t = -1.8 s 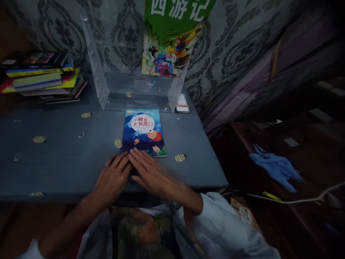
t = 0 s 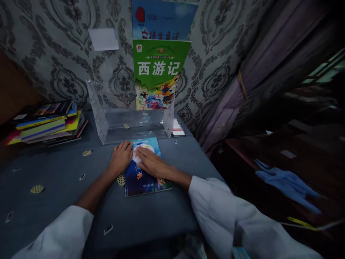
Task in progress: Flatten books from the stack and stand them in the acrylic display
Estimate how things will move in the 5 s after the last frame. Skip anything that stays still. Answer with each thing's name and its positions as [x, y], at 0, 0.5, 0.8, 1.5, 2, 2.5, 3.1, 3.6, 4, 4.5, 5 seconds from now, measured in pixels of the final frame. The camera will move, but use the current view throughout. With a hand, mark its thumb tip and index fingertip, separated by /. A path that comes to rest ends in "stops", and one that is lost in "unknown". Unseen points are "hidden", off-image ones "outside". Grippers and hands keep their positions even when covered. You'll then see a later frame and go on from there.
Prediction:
left hand: [132, 150]/[133, 144] [132, 150]/[134, 144] [132, 150]/[134, 144] [131, 150]/[134, 144] [131, 150]/[133, 145] [130, 151]/[132, 145] [132, 145]/[131, 144] [131, 148]/[130, 143] [130, 150]/[128, 141] [131, 155]/[132, 152] [131, 153]/[134, 147]
right hand: [137, 164]/[134, 152] [153, 147]/[150, 141] [154, 147]/[152, 141] [154, 148]/[151, 141] [155, 160]/[152, 150] [154, 160]/[151, 150] [153, 160]/[152, 150] [155, 157]/[153, 148] [155, 159]/[152, 151] [156, 159]/[152, 151] [156, 158]/[152, 148]

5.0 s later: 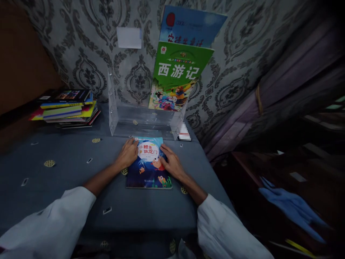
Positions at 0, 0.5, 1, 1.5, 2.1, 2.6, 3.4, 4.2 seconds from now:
right hand: [159, 156]/[157, 146] [157, 153]/[154, 145] [158, 147]/[158, 140] [160, 146]/[157, 139] [162, 146]/[157, 139] stops

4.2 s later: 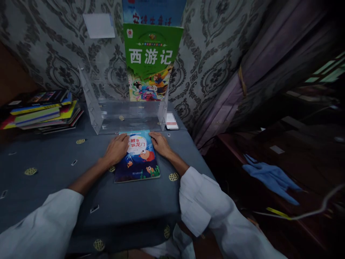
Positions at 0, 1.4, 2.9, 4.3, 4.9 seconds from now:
left hand: [127, 143]/[130, 137] [148, 138]/[152, 134] [148, 138]/[152, 134] [149, 139]/[152, 134] [150, 143]/[153, 138]
right hand: [152, 139]/[146, 134] [153, 151]/[147, 145] [150, 163]/[149, 144] [155, 180]/[151, 161] [155, 178]/[151, 161]

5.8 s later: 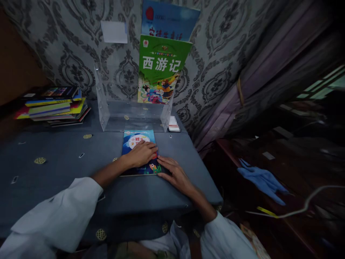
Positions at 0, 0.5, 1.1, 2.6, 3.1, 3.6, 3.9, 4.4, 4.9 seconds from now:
left hand: [156, 154]/[158, 152] [158, 166]/[159, 158] [159, 176]/[159, 158] stops
right hand: [158, 174]/[154, 159] [158, 173]/[155, 162] [160, 172]/[156, 163] [151, 139]/[148, 135] stops

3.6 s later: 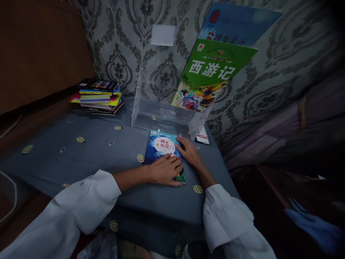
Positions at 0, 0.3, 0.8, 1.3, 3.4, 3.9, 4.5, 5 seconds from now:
left hand: [183, 185]/[181, 168] [183, 186]/[181, 168] [183, 186]/[181, 167] [181, 185]/[182, 167] outside/[160, 254] [155, 138]/[156, 136] [166, 140]/[168, 138] [171, 141]/[174, 138]

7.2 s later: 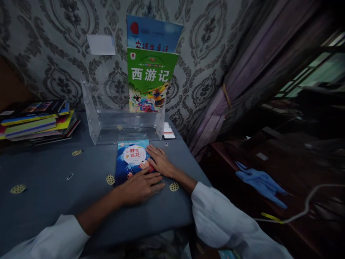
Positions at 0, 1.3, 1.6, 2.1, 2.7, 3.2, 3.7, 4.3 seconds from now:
blue children's book with cartoon fish cover: [135, 163] [135, 163] [135, 163] [135, 163] [136, 166] [136, 164] [137, 166] [140, 150]
left hand: [157, 191]/[164, 186] [130, 161]/[128, 151] [129, 161]/[125, 151] [129, 159]/[125, 149] [125, 147]/[120, 145] [121, 144]/[124, 146] [127, 142]/[130, 141] [138, 161]/[136, 136]
right hand: [147, 159]/[143, 150] [145, 179]/[142, 163] [139, 159]/[138, 148] [143, 159]/[143, 149] [139, 163]/[142, 151] [138, 161]/[142, 148] [142, 150]/[135, 150] [137, 167]/[152, 135]

